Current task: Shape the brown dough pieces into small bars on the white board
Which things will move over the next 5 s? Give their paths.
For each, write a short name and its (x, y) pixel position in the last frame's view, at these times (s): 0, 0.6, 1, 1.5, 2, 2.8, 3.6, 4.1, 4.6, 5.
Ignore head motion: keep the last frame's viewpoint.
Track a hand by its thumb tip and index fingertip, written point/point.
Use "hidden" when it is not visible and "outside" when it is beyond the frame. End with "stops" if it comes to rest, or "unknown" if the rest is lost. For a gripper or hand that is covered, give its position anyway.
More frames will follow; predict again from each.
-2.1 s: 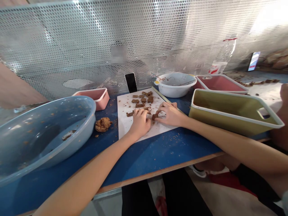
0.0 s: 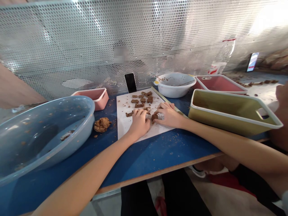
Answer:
left hand: (146, 119)/(150, 115) (146, 119)/(150, 115) (146, 119)/(149, 115) (146, 118)/(150, 115) (151, 121)/(156, 121) (148, 119)/(152, 116) (156, 122)/(158, 110) (157, 121)/(158, 110) (157, 122)/(157, 110) (156, 122)/(156, 112)

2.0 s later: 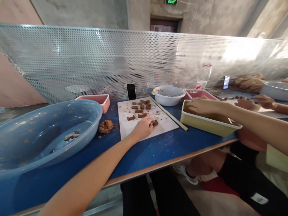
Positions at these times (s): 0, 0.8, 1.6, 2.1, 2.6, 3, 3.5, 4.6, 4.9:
left hand: (150, 124)/(154, 125) (147, 123)/(151, 120) (154, 125)/(156, 115) (155, 125)/(156, 115) (155, 125)/(155, 115) (154, 125)/(154, 117) (147, 126)/(150, 129) (147, 125)/(153, 127) (148, 125)/(154, 127)
right hand: (188, 104)/(190, 105) (159, 109)/(157, 108) (158, 125)/(152, 122) (158, 124)/(153, 123) (159, 124)/(154, 123) (162, 119)/(158, 120) (162, 124)/(160, 127) (162, 126)/(158, 127) (162, 126)/(157, 127)

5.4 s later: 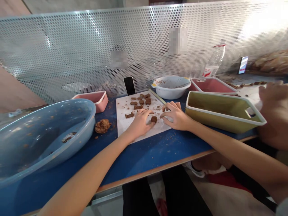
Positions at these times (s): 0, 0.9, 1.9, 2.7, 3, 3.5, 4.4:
small brown dough block: (154, 119) (153, 119) (150, 113) (154, 116) stops
left hand: (154, 123)/(155, 114) (155, 122)/(157, 111) (150, 113)/(152, 104) (152, 116)/(153, 109) stops

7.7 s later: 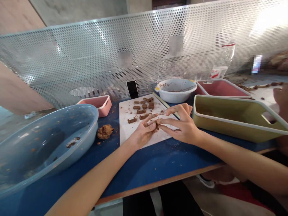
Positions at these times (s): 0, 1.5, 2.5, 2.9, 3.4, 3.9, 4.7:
small brown dough block: (158, 124) (158, 123) (157, 122) (158, 123) (158, 123) (157, 122) (156, 116)
left hand: (156, 124)/(156, 116) (156, 124)/(157, 114) (154, 126)/(158, 112) (155, 126)/(158, 112) (157, 126)/(158, 116) (156, 125)/(155, 115) (159, 120)/(160, 108)
right hand: (160, 124)/(158, 122) (162, 124)/(156, 121) (166, 123)/(161, 119) (163, 121)/(161, 120) (163, 121)/(162, 120) (169, 118)/(165, 114) (174, 106)/(170, 103)

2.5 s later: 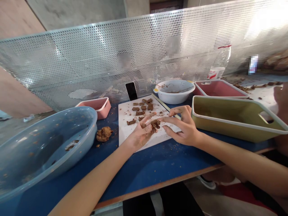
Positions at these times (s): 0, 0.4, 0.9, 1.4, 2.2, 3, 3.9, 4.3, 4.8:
small brown dough block: (155, 124) (156, 125) (156, 125) (155, 124) (155, 117) stops
left hand: (153, 127)/(157, 113) (154, 128)/(157, 114) (155, 128)/(156, 117) (155, 127)/(153, 117) (158, 122)/(159, 110) (156, 123)/(157, 111) (155, 122)/(157, 111) (153, 120)/(155, 109) (142, 117)/(146, 114)
right hand: (165, 124)/(159, 120) (162, 123)/(160, 121) (162, 123)/(161, 122) (168, 119)/(163, 116) (173, 107)/(168, 104) (172, 108)/(167, 105) (171, 108)/(166, 106) (171, 108)/(166, 106) (159, 111)/(156, 112)

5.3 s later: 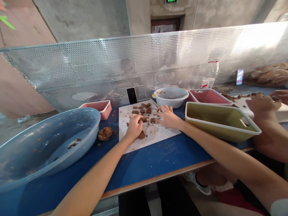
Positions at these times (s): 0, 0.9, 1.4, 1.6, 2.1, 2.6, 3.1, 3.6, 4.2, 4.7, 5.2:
left hand: (140, 120)/(145, 119) (148, 122)/(153, 120) (148, 122)/(152, 120) (148, 123)/(151, 122) (150, 123)/(151, 125) (150, 123)/(151, 124) (148, 122)/(150, 122) (148, 123)/(149, 125) (145, 123)/(149, 122) stops
right hand: (155, 119)/(153, 117) (158, 120)/(154, 121) (156, 122)/(152, 119) (156, 121)/(154, 120) (157, 121)/(155, 123) (156, 121)/(155, 122) (156, 119)/(156, 118) (154, 120)/(155, 118) (151, 121)/(151, 122) (152, 121)/(151, 121) (151, 121)/(151, 118)

